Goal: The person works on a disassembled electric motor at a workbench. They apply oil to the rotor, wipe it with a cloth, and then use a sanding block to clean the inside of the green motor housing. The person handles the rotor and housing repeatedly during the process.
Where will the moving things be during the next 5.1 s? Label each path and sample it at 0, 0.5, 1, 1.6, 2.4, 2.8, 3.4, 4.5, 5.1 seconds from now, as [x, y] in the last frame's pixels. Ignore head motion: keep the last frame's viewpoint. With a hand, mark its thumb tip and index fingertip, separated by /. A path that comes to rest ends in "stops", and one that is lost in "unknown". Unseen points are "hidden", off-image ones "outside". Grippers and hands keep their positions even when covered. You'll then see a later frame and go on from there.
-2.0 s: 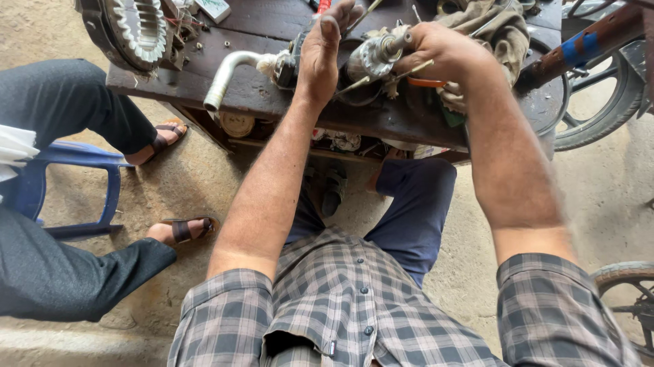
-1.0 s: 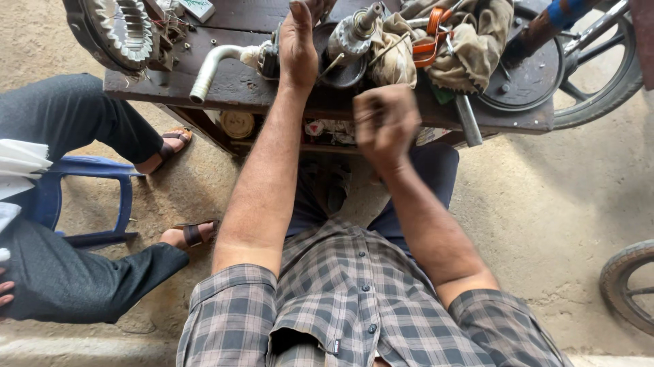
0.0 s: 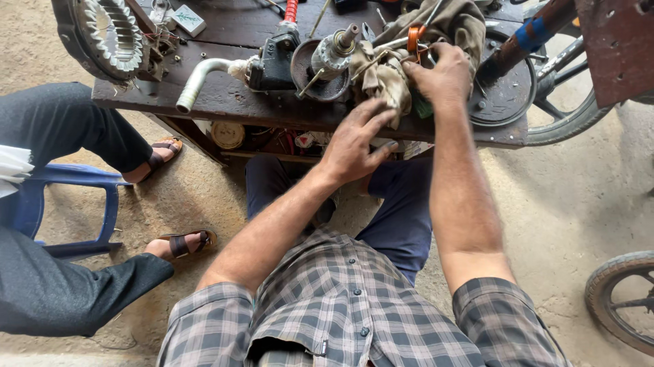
orange-handled metal tool: [419, 43] [449, 4] outside outside outside outside outside outside outside
left hand: [393, 146]/[391, 110] [303, 171]/[297, 154] [295, 184]/[290, 173] outside outside outside [394, 9]/outside outside outside
right hand: [404, 69]/[433, 49] [449, 34]/[458, 15] unknown

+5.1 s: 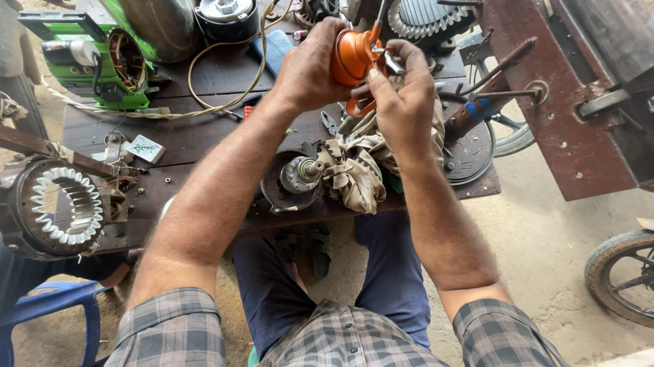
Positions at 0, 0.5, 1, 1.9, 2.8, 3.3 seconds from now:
beige cloth rag: [370, 161] [370, 161] [370, 161] [389, 153] [398, 145] [397, 136]
left hand: [359, 98]/[349, 32] [359, 97]/[346, 32] [248, 145]/[202, 102] [310, 298]/[295, 270] [381, 200]/[375, 190] [272, 262]/[243, 250]

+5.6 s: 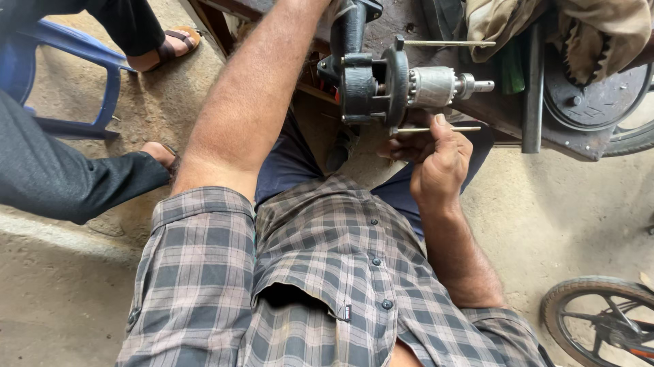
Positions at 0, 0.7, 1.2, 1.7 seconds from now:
pump assembly with rotor and bent pipe: [390, 87] [369, 100] [378, 106] [363, 109]
right hand: [442, 119]/[412, 120] [407, 137]/[383, 130] [391, 150]/[371, 136] [366, 162]/[362, 151]

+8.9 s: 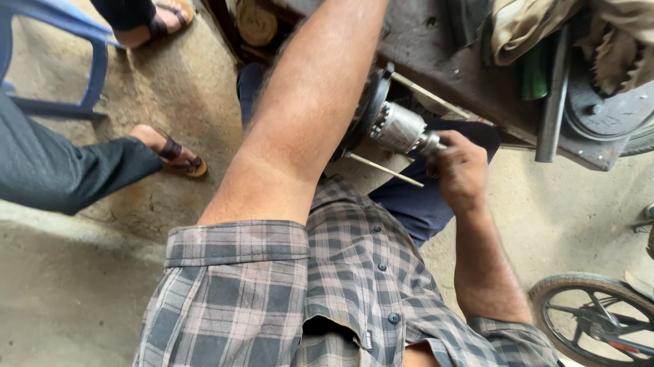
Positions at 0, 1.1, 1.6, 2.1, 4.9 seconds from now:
pump assembly with rotor and bent pipe: [373, 115] outside outside outside outside
right hand: [439, 157]/[427, 147] [453, 41]/[503, 5] [472, 40]/outside outside [602, 53]/[643, 16]

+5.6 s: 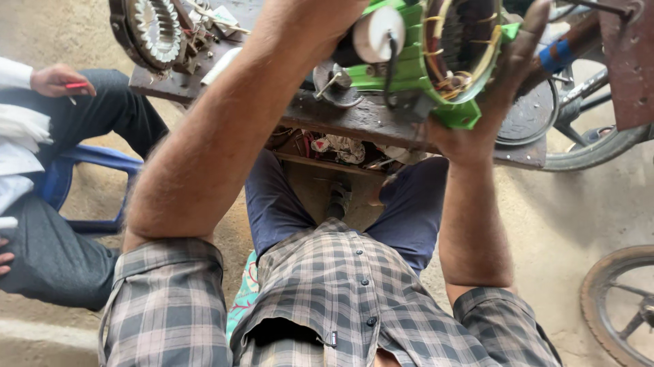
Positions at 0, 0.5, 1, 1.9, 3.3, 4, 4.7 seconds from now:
pump assembly with rotor and bent pipe: [335, 84] [335, 84] [335, 84] [335, 84] [328, 55] stops
green motor housing: [439, 49] [410, 41] [391, 38] [390, 43] [385, 108] [381, 134] [384, 127]
right hand: [416, 114]/[534, 49] [408, 101]/[514, 1] [387, 123]/[510, 13] [384, 113]/outside [478, 103]/[486, 59] [505, 114]/[452, 93] [501, 113]/[483, 74]

